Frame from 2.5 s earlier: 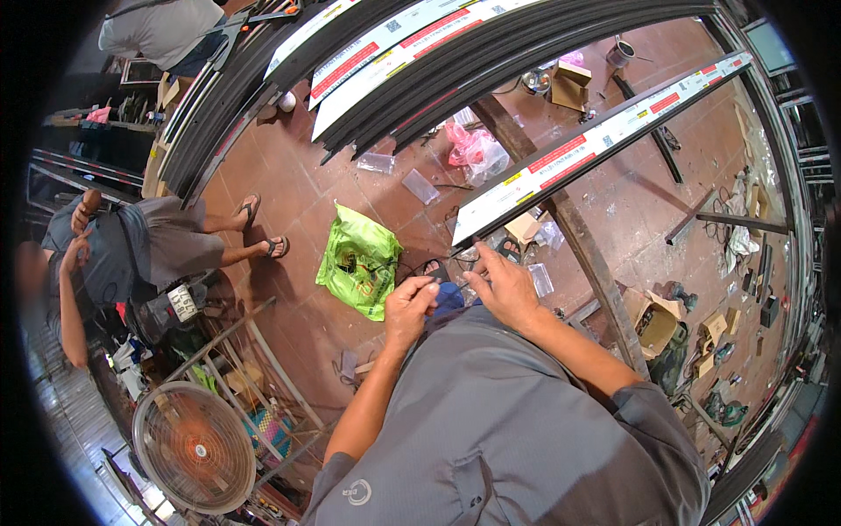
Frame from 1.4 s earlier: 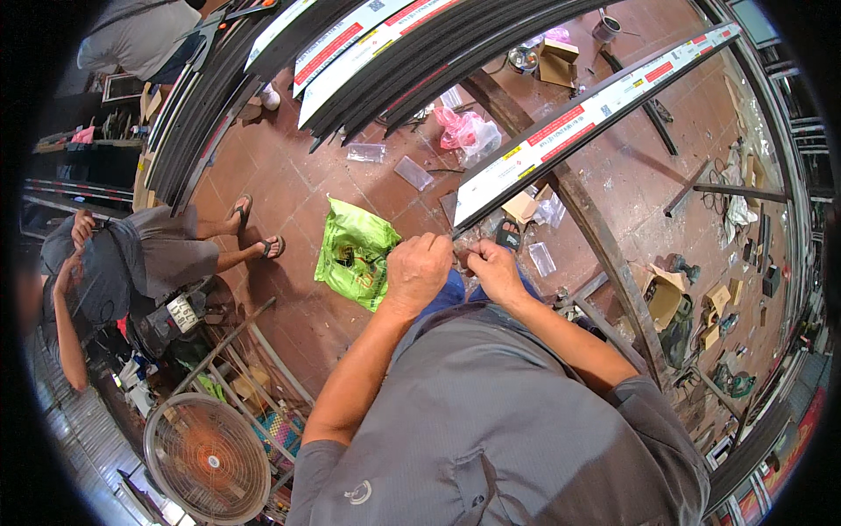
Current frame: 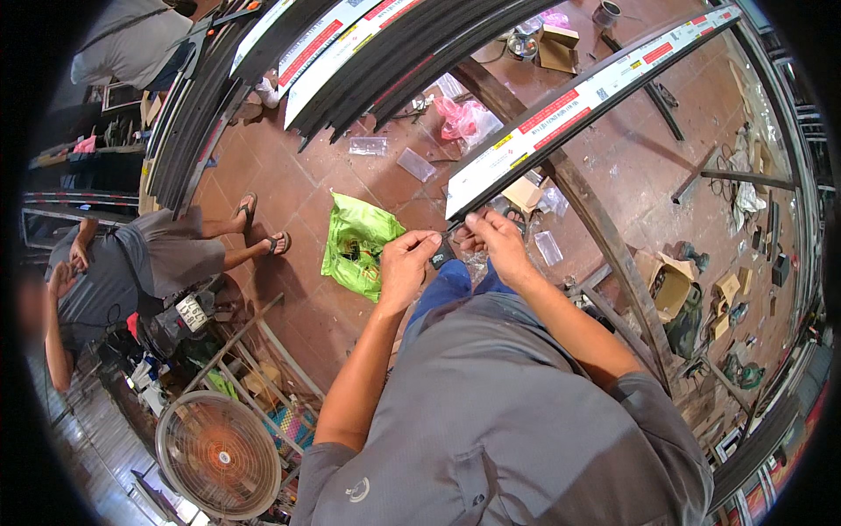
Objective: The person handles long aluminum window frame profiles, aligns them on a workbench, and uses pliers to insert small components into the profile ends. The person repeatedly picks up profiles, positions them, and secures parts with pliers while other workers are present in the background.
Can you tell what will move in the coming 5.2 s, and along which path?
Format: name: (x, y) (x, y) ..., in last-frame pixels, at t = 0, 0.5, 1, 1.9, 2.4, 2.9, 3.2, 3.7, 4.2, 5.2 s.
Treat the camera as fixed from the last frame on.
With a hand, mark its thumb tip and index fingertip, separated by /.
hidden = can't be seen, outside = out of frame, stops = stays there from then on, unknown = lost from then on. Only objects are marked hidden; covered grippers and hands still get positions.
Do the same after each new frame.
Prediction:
thin black rubber seal strip: (451, 230) (455, 226) (456, 226) (456, 227) (463, 228) (464, 227) (463, 226) (458, 228) (456, 220) (480, 210)
left hand: (435, 238)/(438, 239) (440, 232)/(444, 236) (442, 232)/(444, 234) (438, 236)/(440, 240) (440, 235)/(443, 239) (437, 237)/(440, 243) (442, 233)/(444, 241) (441, 223)/(448, 226) (452, 191)/(460, 212) (471, 188)/(473, 220)
right hand: (472, 216)/(462, 226) (475, 208)/(466, 215) (474, 208)/(465, 214) (479, 205)/(471, 210) (496, 190)/(487, 199) (494, 192)/(486, 201) (495, 192)/(487, 203) (477, 217)/(474, 231) (465, 215)/(462, 228) (501, 197)/(505, 209)

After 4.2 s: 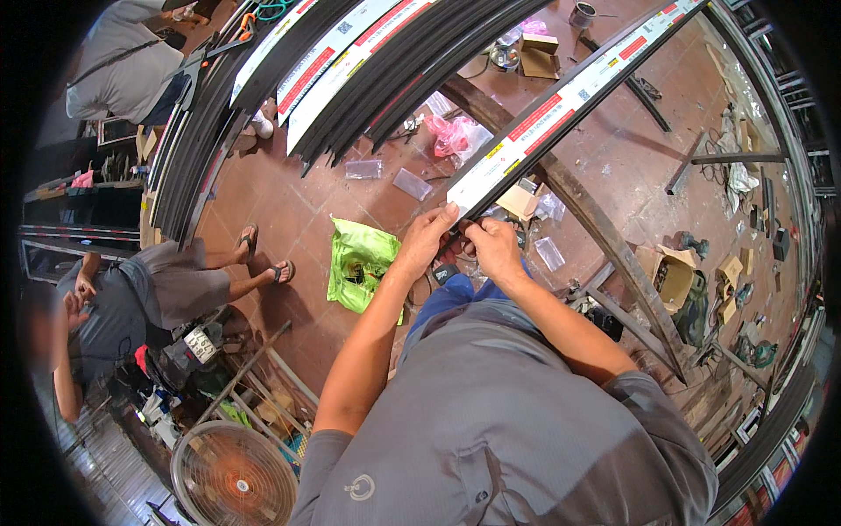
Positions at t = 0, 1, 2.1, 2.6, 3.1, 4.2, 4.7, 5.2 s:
black aluminum profile with white and red label film: (574, 104) (576, 104) (579, 106) (562, 119) stops
thin black rubber seal strip: (457, 231) (480, 219) (464, 236) (443, 254) stops
left hand: (452, 203)/(460, 224) (469, 199)/(473, 230) (448, 247)/(450, 249) (429, 272)/(434, 268) (428, 255)/(434, 268) (417, 234)/(433, 257) (436, 270)/(439, 271) (438, 264)/(442, 267)
right hand: (466, 226)/(464, 238) (499, 205)/(503, 216) (511, 195)/(513, 204) (482, 223)/(487, 233) (490, 218)/(495, 229) (488, 219)/(495, 231) (480, 218)/(489, 235) (482, 219)/(485, 236)

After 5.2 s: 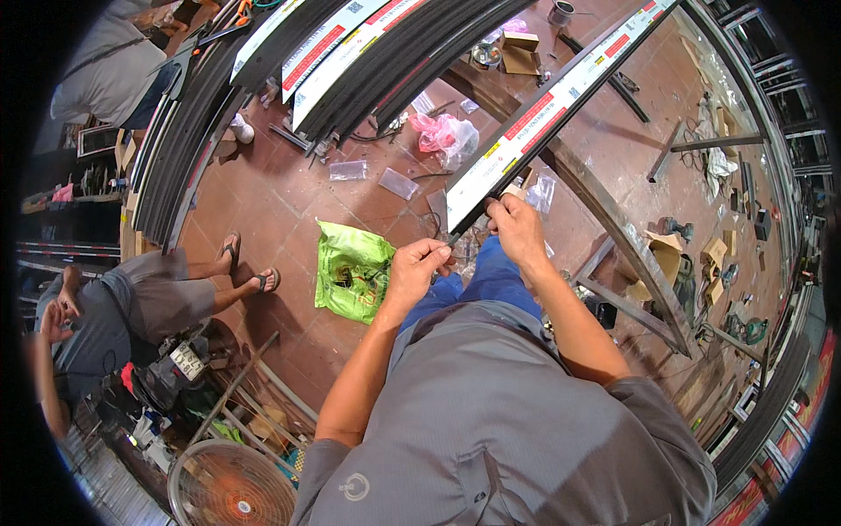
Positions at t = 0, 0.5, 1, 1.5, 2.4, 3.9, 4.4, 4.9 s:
black aluminum profile with white and red label film: (565, 101) (565, 102) (567, 101) (566, 102) (564, 107) (561, 107) (559, 110) (556, 125)
left hand: (447, 251)/(450, 254) (448, 247)/(443, 256) (456, 207)/(466, 229) (456, 209)/(464, 240) (453, 220)/(460, 251) (445, 230)/(453, 257) (445, 238)/(449, 265) (435, 251)/(443, 270)
right hand: (490, 202)/(493, 220) (455, 236)/(458, 245) (496, 195)/(498, 209) (500, 192)/(504, 202) (545, 149)/(546, 158) (614, 73)/(612, 78) (628, 58)/(628, 64) (647, 49)/(650, 52)

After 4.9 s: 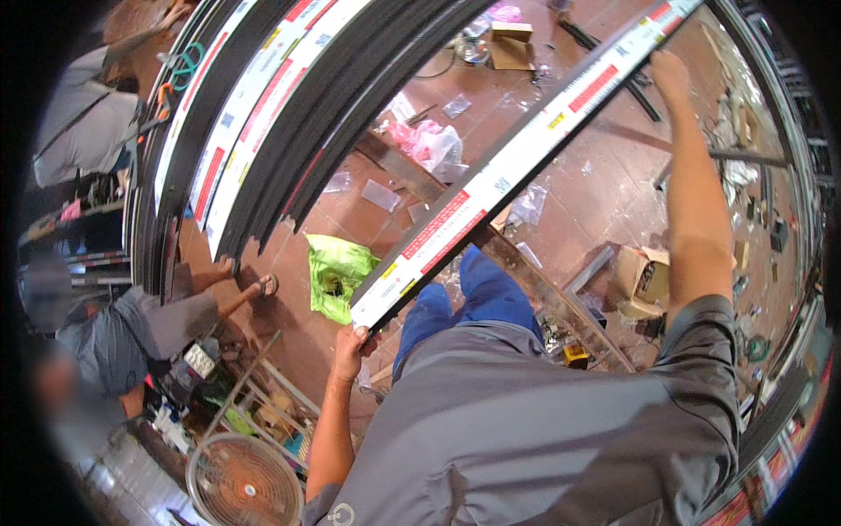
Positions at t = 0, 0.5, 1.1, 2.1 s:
black aluminum profile with white and red label film: (503, 185) (510, 180) (490, 195) (466, 228)
left hand: (363, 328)/(378, 336) (367, 322)/(385, 331) (366, 327)/(375, 315) (382, 327)/(380, 322)
right hand: (654, 60)/(658, 62) (599, 119)/(606, 99) (391, 388)/(386, 368) (378, 285)/(392, 280)

